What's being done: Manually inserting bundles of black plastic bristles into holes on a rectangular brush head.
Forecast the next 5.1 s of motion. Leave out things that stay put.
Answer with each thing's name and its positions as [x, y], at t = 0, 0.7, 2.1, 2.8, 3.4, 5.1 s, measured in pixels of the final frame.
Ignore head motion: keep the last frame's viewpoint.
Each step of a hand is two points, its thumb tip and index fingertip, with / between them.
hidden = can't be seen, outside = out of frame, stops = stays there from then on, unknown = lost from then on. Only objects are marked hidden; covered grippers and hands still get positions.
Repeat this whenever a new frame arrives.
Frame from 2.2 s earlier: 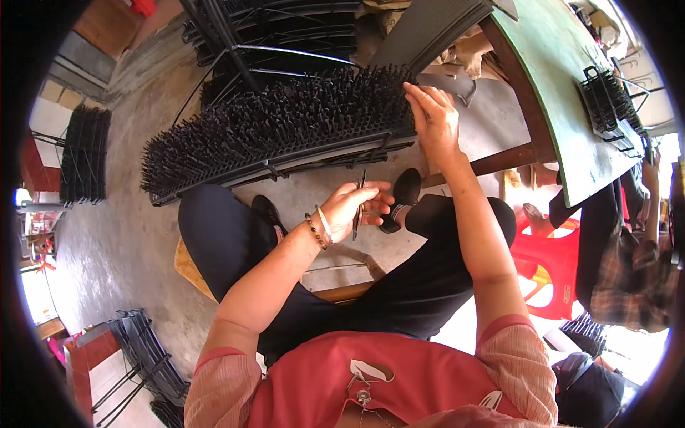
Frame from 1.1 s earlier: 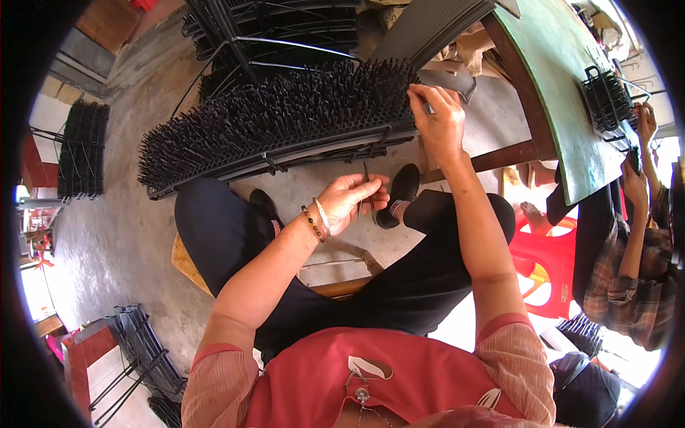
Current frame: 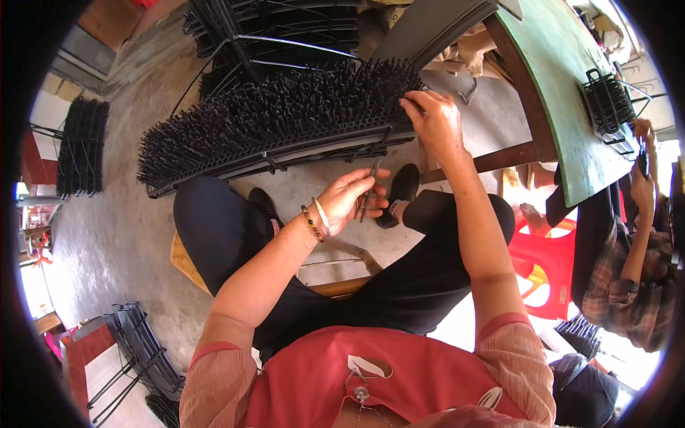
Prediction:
small bunch of black bristles: [367, 193] [356, 183] [362, 179] [363, 175] [364, 168] hidden
left hand: [372, 178]/[386, 175] [363, 166]/[376, 161] [368, 173]/[379, 171] [369, 173]/[380, 169] [369, 171]/[378, 162] [365, 182]/[373, 172]
right hand: [410, 100]/[414, 94] [427, 92]/[425, 91] [411, 98]/[415, 97] [407, 99]/[413, 99] [378, 143]/[376, 142] [380, 112]/[394, 111]

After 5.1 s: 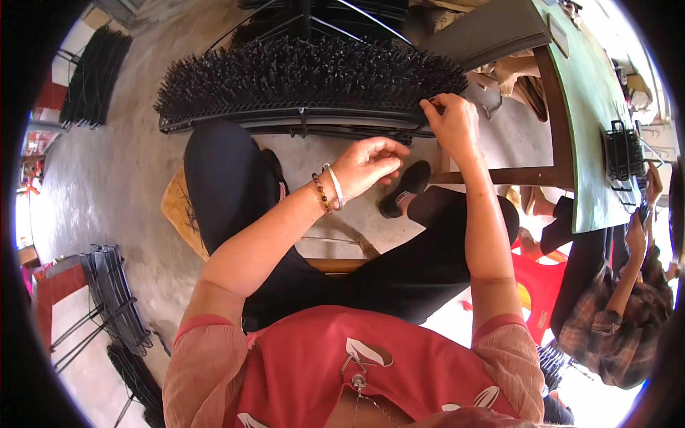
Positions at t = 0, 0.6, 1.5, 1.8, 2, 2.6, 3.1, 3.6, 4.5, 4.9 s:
large bundle of black bristles: hidden [206, 243] [238, 212] [238, 217] [238, 214] [232, 234] [192, 252] [254, 216] [390, 162] [399, 161]
left hand: [397, 164]/[405, 157] [188, 259]/[190, 253] [251, 211]/[230, 229] [250, 217]/[234, 229] [249, 214]/[237, 225] [230, 225]/[233, 228] [188, 244]/[191, 240] [259, 226]/[283, 206] [413, 165]/[421, 157] [426, 166]/[432, 153]
right hand: [424, 103]/[436, 106] [371, 133]/[374, 137] [371, 153]/[370, 155] [358, 152]/[355, 153] [360, 151]/[357, 151] [350, 154]/[352, 152] [332, 150]/[333, 147] [216, 117]/[207, 120] [444, 121]/[432, 115] [503, 98]/[502, 90]

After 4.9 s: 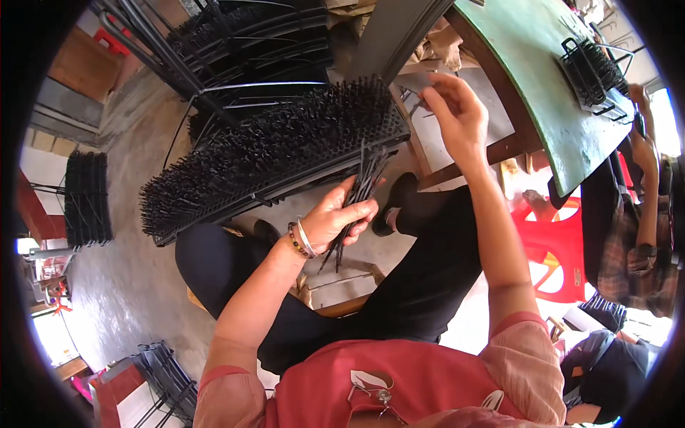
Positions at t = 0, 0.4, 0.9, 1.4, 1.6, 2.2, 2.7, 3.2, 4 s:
single black bristle: [414, 108] [395, 101] [391, 99] hidden hidden hidden hidden hidden hidden
left hand: [373, 203]/[381, 183] [379, 204]/[382, 190] [373, 192]/[384, 190] [376, 196]/[383, 188] [378, 198]/[382, 185] [379, 196]/[387, 189] [378, 199]/[385, 194] [372, 192]/[384, 188] [368, 189]/[381, 177]
right hand: [425, 93]/[423, 83] [403, 89]/[405, 77] [396, 94]/[400, 83] [394, 106]/[394, 94] [377, 148]/[373, 143] [417, 82]/[418, 79] [403, 93]/[405, 87] [401, 101]/[402, 97] [374, 140]/[370, 148]

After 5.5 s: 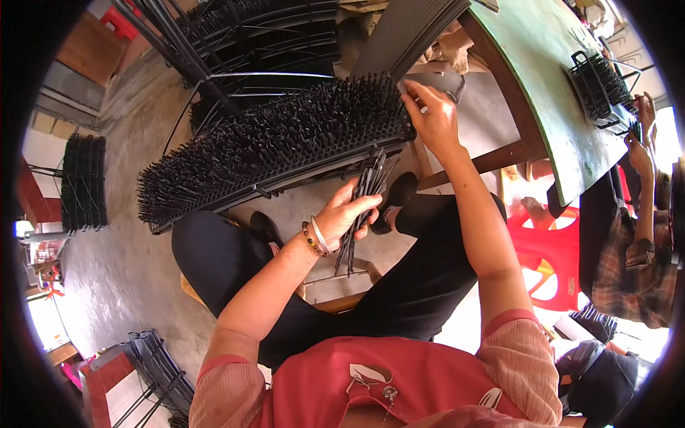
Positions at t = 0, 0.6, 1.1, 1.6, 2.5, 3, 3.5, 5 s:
few black bristles: hidden hidden [386, 159] [417, 116] [412, 98] [408, 103] [408, 104] hidden
left hand: [377, 197]/[376, 193] [370, 183]/[379, 178] [375, 185]/[381, 182] [368, 184]/[372, 183] [376, 193]/[378, 192] [376, 195]/[378, 194] [378, 196]/[380, 194] [379, 187]/[385, 183]
right hand: [408, 97]/[409, 90] [381, 150]/[387, 154] [398, 135]/[397, 145] [430, 100]/[427, 106] [414, 92]/[420, 89] [406, 101]/[411, 96] [402, 104]/[408, 98] [388, 140]/[384, 143]

